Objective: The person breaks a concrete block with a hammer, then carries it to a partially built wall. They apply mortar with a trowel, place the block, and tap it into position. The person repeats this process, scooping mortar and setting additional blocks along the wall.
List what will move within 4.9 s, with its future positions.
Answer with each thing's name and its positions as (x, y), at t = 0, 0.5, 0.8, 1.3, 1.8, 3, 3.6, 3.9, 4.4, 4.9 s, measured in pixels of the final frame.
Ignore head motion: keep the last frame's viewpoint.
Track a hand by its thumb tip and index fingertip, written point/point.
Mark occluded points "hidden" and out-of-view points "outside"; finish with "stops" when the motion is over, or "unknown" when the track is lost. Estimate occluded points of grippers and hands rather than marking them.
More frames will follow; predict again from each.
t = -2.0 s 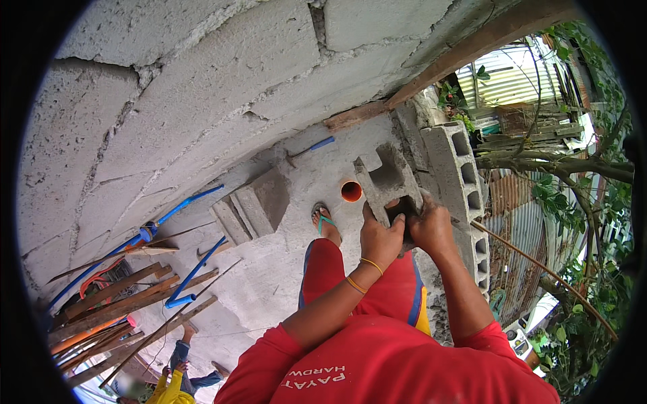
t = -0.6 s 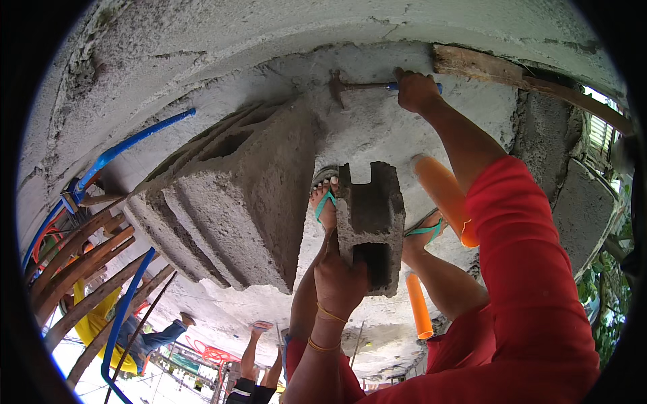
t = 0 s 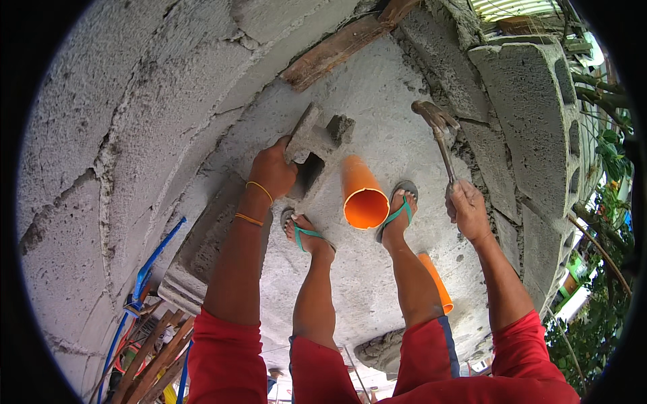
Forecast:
short hollow concrete block: (314, 154) (339, 125) stops
claw hammer with blue grip: (443, 151) (522, 171) (415, 132) (442, 118) (399, 129) (395, 132) (392, 127) (394, 129) (406, 108) (427, 96)
left hand: (291, 166)/(288, 140) (318, 122)/(319, 104) (321, 125)/(318, 106) (321, 125)/(320, 107) (320, 125)/(320, 108) (323, 125)/(322, 108) stops
right hand: (452, 181)/(452, 199) (471, 197)/(450, 206) (417, 157)/(416, 178) (421, 146)/(416, 169) (406, 153)/(409, 167) (400, 148)/(407, 166) (400, 146)/(410, 162) (403, 150)/(413, 166) (417, 136)/(423, 165) (419, 129)/(420, 155)

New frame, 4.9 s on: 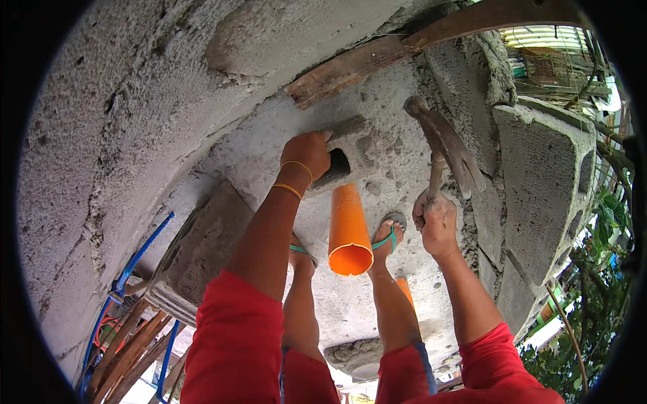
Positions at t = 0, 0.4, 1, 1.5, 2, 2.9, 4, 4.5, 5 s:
short hollow concrete block: (342, 154) (340, 155) (339, 155) (338, 155) (339, 157) (340, 157) (340, 158) (337, 157) (291, 179)
claw hammer with blue grip: (438, 167) (388, 162) (445, 158) (397, 155) (438, 139) (372, 129) (407, 206) (384, 210) (363, 182)
left hand: (324, 154)/(327, 135) (325, 154)/(327, 134) (325, 155)/(327, 135) (324, 155)/(326, 134) (325, 158)/(327, 136) (322, 158)/(325, 136) (322, 155)/(322, 133) (319, 151)/(318, 131) (277, 185)/(274, 168)
right hand: (421, 184)/(415, 207) (417, 188)/(414, 205) (433, 184)/(417, 200) (404, 164)/(410, 193) (429, 162)/(416, 184) (391, 151)/(396, 177) (409, 223)/(399, 232) (399, 232)/(407, 236) (370, 203)/(382, 186)

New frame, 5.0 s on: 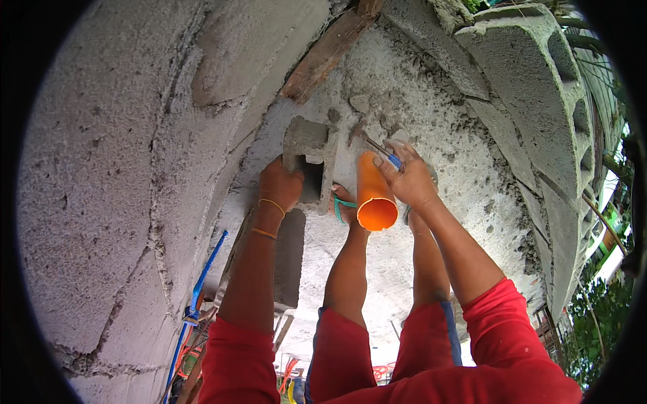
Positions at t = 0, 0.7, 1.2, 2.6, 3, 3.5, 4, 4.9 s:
short hollow concrete block: (309, 164) (471, 244) hidden outside outside outside outside outside
left hand: (299, 172)/(293, 160) (485, 356)/(408, 329) (443, 213)/(418, 186) (453, 60)/(429, 57) outside/(439, 2) outside/(457, 1) (418, 23)/(410, 30) (426, 8)/(436, 4)
right hand: (379, 161)/(387, 143) (492, 336)/(513, 280) unknown

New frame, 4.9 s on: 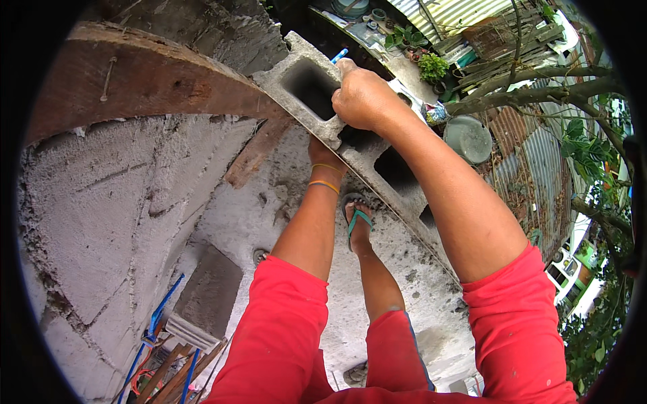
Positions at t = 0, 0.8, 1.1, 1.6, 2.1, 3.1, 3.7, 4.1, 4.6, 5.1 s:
left hand: (319, 120)/(334, 112) (298, 156)/(290, 136) (294, 143)/(290, 132) (241, 285)/(232, 285) (190, 317)/(185, 308) (237, 375)/(236, 364) (373, 383)/(372, 371) (343, 369)/(338, 362) (457, 392)/(457, 385) (482, 370)/(480, 369)
right hand: (345, 93)/(347, 72) (332, 65)/(337, 76) (361, 69)/(361, 84) (350, 251)/(358, 233) (344, 394)/(356, 385) outside outside outside outside outside

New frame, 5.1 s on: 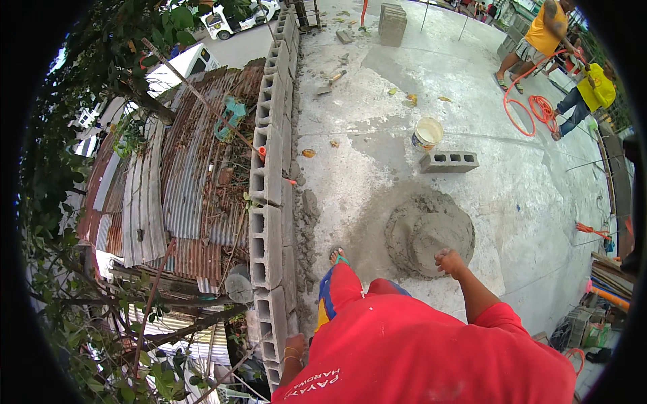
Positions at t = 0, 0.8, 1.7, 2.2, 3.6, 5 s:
masonry trowel with wooden handle: (330, 84) (330, 84) (330, 85) (366, 89) (402, 214) (383, 211)
left hand: (304, 335)/(306, 338) (312, 112)/(311, 119) (332, 87)/(327, 86) (359, 92)/(364, 94) (371, 165)/(372, 169) (370, 158)/(370, 163)
right hand: (436, 257)/(437, 260) (428, 152)/(427, 153) (359, 107)/(358, 111) (372, 92)/(379, 96) (406, 209)/(397, 208) (384, 211)/(378, 204)

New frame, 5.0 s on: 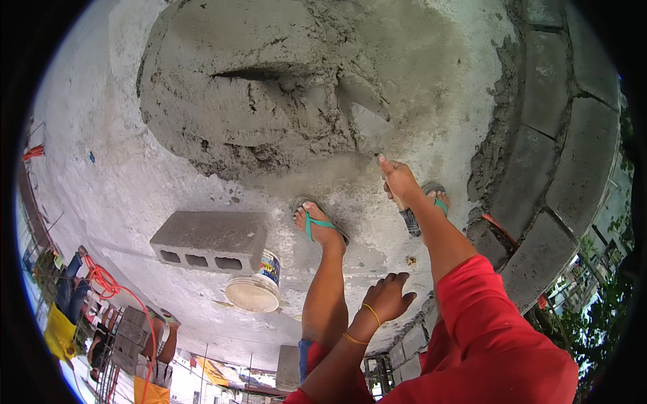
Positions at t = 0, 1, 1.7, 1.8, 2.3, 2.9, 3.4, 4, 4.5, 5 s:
masonry trowel with wooden handle: (379, 151) (398, 168) (350, 185) (338, 165) (358, 152) (351, 138) (429, 182) hidden hidden hidden
left hand: (412, 294)/(405, 274) (411, 291)/(404, 276) (393, 325)/(389, 316) (395, 321)/(391, 311) (405, 311)/(400, 296) (398, 310)/(395, 287) (377, 324)/(369, 297) (200, 292)/(183, 241) unknown
right hand: (379, 154)/(380, 167) (403, 204)/(412, 189) (342, 201)/(346, 198) (329, 184)/(333, 182) (349, 160)/(366, 154) (336, 147)/(345, 149) (406, 210)/(421, 199) unknown

